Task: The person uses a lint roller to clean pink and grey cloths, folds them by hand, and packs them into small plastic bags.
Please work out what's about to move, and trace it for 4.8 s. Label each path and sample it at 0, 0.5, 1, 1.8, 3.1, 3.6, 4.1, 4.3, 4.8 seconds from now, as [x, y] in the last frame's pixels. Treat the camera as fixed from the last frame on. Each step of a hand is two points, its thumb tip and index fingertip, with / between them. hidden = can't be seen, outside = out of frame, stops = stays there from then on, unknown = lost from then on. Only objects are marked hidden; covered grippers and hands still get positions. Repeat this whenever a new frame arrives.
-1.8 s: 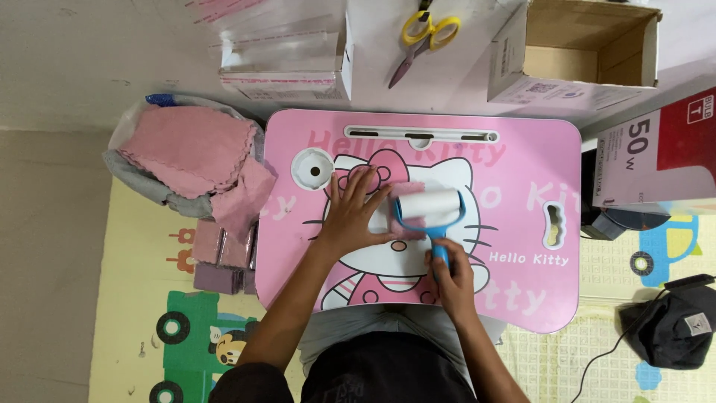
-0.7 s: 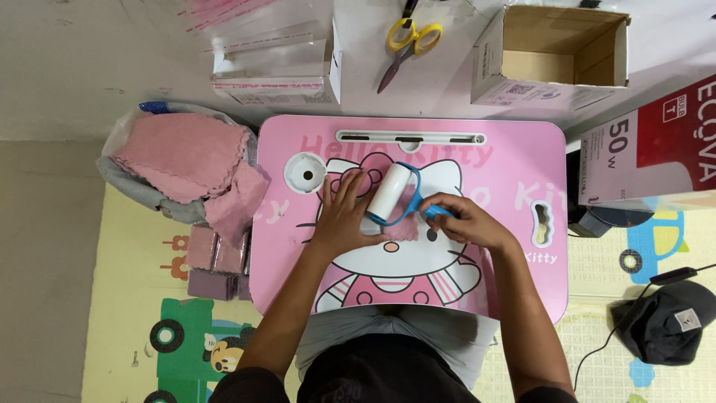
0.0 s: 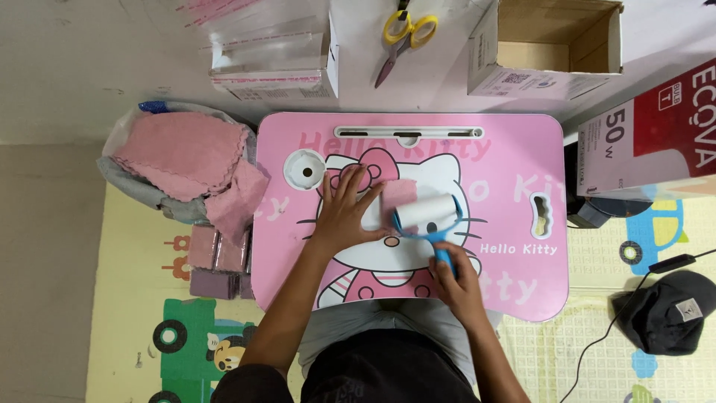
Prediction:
blue lint roller: [431, 224] [428, 215] [417, 212] [451, 231] [697, 56] [617, 66] stops
left hand: [387, 232]/[383, 183] [387, 232]/[383, 185] [389, 232]/[385, 185] [390, 233]/[385, 182] [401, 202]/[398, 175] [332, 106]/[309, 75] [254, 18]/[251, 18] [251, 1]/outside outside
right hand: [440, 262]/[434, 245] [440, 250]/[436, 235] [449, 238]/[434, 229] [475, 266]/[465, 252] [644, 51]/[618, 16] [681, 95]/[657, 87] [472, 173]/[475, 174] [477, 171]/[478, 173] [474, 177]/[476, 176]

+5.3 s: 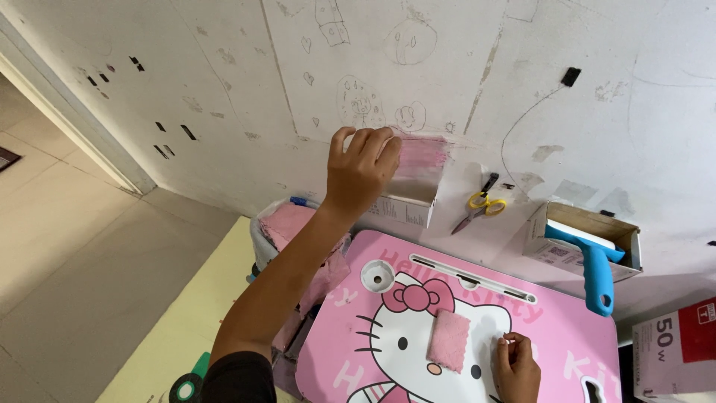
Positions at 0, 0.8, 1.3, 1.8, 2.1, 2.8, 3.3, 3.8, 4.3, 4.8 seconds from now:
small folded pink cloth: [450, 340] [450, 340] [450, 340] [450, 340] [450, 340] [442, 360] [473, 339] [457, 336] [458, 343] [455, 348]
small clear plastic bag: hidden [462, 341] [444, 341] [436, 345] [424, 335] [423, 342] [434, 349] [442, 361] stops
left hand: [389, 140]/[393, 139] [444, 338]/[457, 325] [428, 333]/[431, 296] [421, 334]/[422, 335] [405, 323]/[410, 326] [405, 328]/[408, 329] [417, 345]/[419, 341] [433, 352]/[432, 348] [433, 347]/[436, 344] [432, 346]/[436, 342]
right hand: [502, 343]/[506, 342] [467, 366]/[493, 325] [457, 360]/[460, 357] [452, 360]/[451, 350] [453, 346]/[460, 323] [452, 369]/[457, 346] [482, 353]/[497, 345] [466, 349]/[470, 335] [463, 353]/[458, 339] [457, 353]/[451, 338]

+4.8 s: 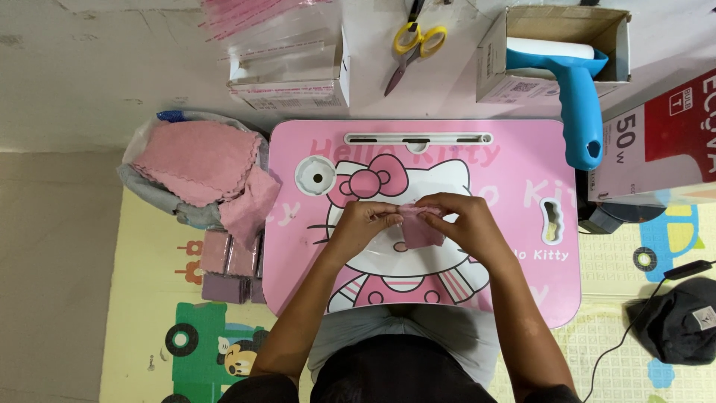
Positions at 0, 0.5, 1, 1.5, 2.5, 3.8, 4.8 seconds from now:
small folded pink cloth: [422, 225] [410, 217] [404, 230] [402, 239] [403, 212] [406, 206] [408, 207]
small clear plastic bag: [412, 233] [405, 231] [402, 240] [402, 241] [405, 201] [405, 198] [408, 205]
left hand: [400, 218]/[404, 212] [394, 215]/[397, 203] [402, 212]/[403, 200] [397, 220]/[400, 209] [393, 199]/[392, 184] [383, 187]/[390, 182] [377, 194]/[383, 187]
right hand: [427, 218]/[418, 205] [426, 209]/[416, 195] [411, 223]/[404, 208] [419, 221]/[412, 214] [421, 201]/[425, 190] [434, 186]/[424, 180] [437, 191]/[432, 183]

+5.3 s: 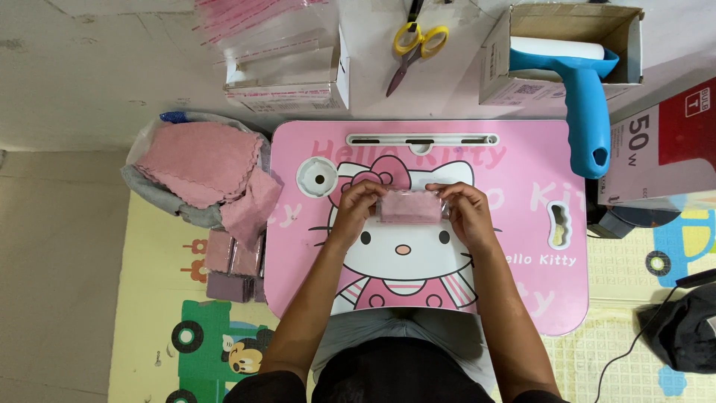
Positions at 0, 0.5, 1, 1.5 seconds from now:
small folded pink cloth: [411, 207] [410, 201] [409, 194] [409, 192]
small clear plastic bag: [412, 206] [410, 199] [409, 193] [409, 192]
left hand: [378, 194]/[386, 192] [386, 201]/[386, 182] [381, 196]/[373, 169] [402, 214]/[398, 202]
right hand: [447, 197]/[442, 197] [436, 201]/[445, 173] [427, 206]/[429, 178] [416, 225]/[411, 196]

